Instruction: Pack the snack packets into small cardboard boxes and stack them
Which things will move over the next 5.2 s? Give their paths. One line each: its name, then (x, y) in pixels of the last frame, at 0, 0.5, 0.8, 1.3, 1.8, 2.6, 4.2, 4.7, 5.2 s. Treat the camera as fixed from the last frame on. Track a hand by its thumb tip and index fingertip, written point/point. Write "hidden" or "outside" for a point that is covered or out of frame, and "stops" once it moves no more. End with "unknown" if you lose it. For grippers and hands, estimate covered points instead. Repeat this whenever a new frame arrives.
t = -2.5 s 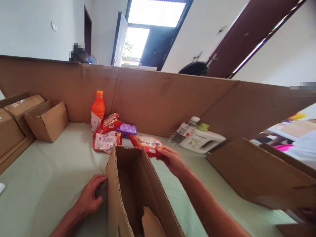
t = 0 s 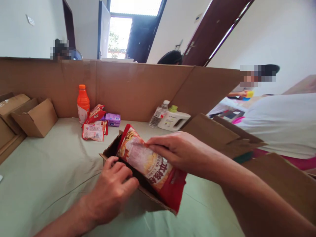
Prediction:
small cardboard box: (136, 188) (140, 172) (139, 171) (139, 166) (141, 165) (140, 169) (21, 145) (13, 149) (14, 148)
red snack packet: (150, 166) (122, 156) (125, 156) (134, 157) (134, 157) hidden hidden hidden hidden
left hand: (131, 179)/(134, 185) (129, 179)/(136, 184) (120, 173)/(130, 166) (113, 154)/(111, 141) (114, 152)/(111, 142) (120, 156)/(123, 144) (15, 154)/outside (6, 158)/outside (5, 156)/outside
right hand: (150, 146)/(147, 152) (137, 160)/(135, 165) (140, 157)/(137, 160) (185, 187)/(166, 167) (165, 163)/(178, 147) (166, 178)/(157, 159) unknown

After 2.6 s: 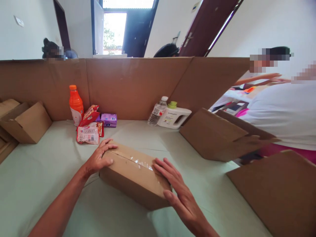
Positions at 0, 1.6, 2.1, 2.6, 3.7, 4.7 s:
small cardboard box: (136, 176) (8, 157) outside (1, 160) outside outside
left hand: (113, 163)/(117, 148) (1, 166)/outside outside outside (13, 182)/outside (82, 183)/(82, 171)

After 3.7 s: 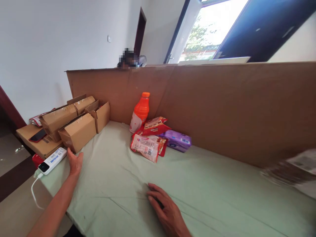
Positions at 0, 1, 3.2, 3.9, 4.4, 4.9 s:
small cardboard box: hidden hidden hidden (164, 190) (168, 194) (169, 195)
left hand: (80, 149)/(71, 145) (129, 183)/(131, 172) (139, 216)/(136, 183) (134, 197)/(131, 151) (127, 190)/(126, 151) (130, 194)/(130, 155)
right hand: (149, 196)/(145, 195) outside/(118, 223) unknown

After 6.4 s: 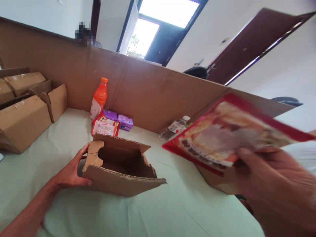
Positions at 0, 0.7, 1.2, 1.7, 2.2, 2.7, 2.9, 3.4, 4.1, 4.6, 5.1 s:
small cardboard box: (122, 169) (120, 171) (121, 173) (124, 166) (127, 166) (125, 163) (126, 164) (124, 166) (120, 165) (122, 169) (112, 170)
red snack packet: (230, 138) (121, 158) (112, 162) (106, 154) (106, 154) (106, 154) (106, 154) (106, 154) hidden hidden hidden
left hand: (92, 183)/(90, 143) (93, 185)/(90, 145) (92, 188)/(91, 146) (96, 188)/(91, 145) (95, 168)/(96, 154) (93, 171)/(94, 151) (93, 171)/(97, 167) (95, 173)/(97, 176) (90, 167)/(99, 160) (96, 172)/(99, 153) (82, 187)/(81, 168)
right hand: (229, 146)/(234, 149) (141, 165)/(143, 172) (121, 159)/(111, 160) (164, 180)/(163, 162) (151, 177)/(151, 161) (168, 180)/(166, 154) (164, 187)/(163, 168) (153, 184)/(141, 177) (142, 175)/(137, 164) (143, 174)/(135, 164) (132, 155)/(128, 145)

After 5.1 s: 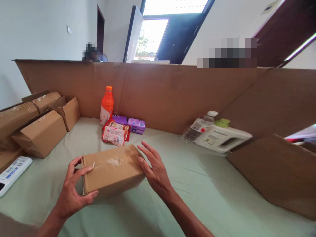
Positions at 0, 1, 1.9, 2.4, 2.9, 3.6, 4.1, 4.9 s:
small cardboard box: (113, 170) (82, 115) stops
cardboard box with printed flap: (279, 174) (279, 174) (279, 174) (304, 171) (201, 160) (145, 186) (145, 178) (148, 180)
red snack packet: (126, 132) (126, 132) (126, 132) (126, 132) (126, 132) (126, 132) (126, 132) (116, 129)
pink and white snack packet: (115, 134) (115, 134) (115, 134) (115, 134) (115, 134) (115, 134) (111, 137) (104, 142)
left hand: (92, 187)/(90, 169) (83, 124)/(70, 118) (108, 173)/(108, 162) outside/(164, 222) (147, 213)/(139, 180) (111, 192)/(104, 150) (110, 197)/(104, 154) (110, 200)/(102, 157)
right hand: (140, 158)/(135, 148) (113, 172)/(108, 171) (120, 188)/(118, 181) outside (232, 175)/(228, 172) (192, 160)/(179, 160) unknown

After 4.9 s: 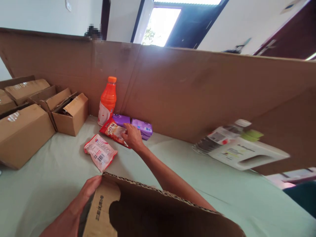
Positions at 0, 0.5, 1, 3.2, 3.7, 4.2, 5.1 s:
cardboard box with printed flap: (156, 212) outside outside (145, 229) outside outside outside
red snack packet: (115, 132) (142, 154) hidden (155, 233) stops
pink and white snack packet: (100, 152) (100, 152) (100, 152) (100, 142) (117, 178) outside outside
left hand: outside/(94, 179) outside/(99, 176) outside/(100, 174) outside/(115, 190) outside/(110, 189) outside/(114, 197) outside/(115, 195)
right hand: (123, 134)/(121, 126) (147, 156)/(153, 161) unknown

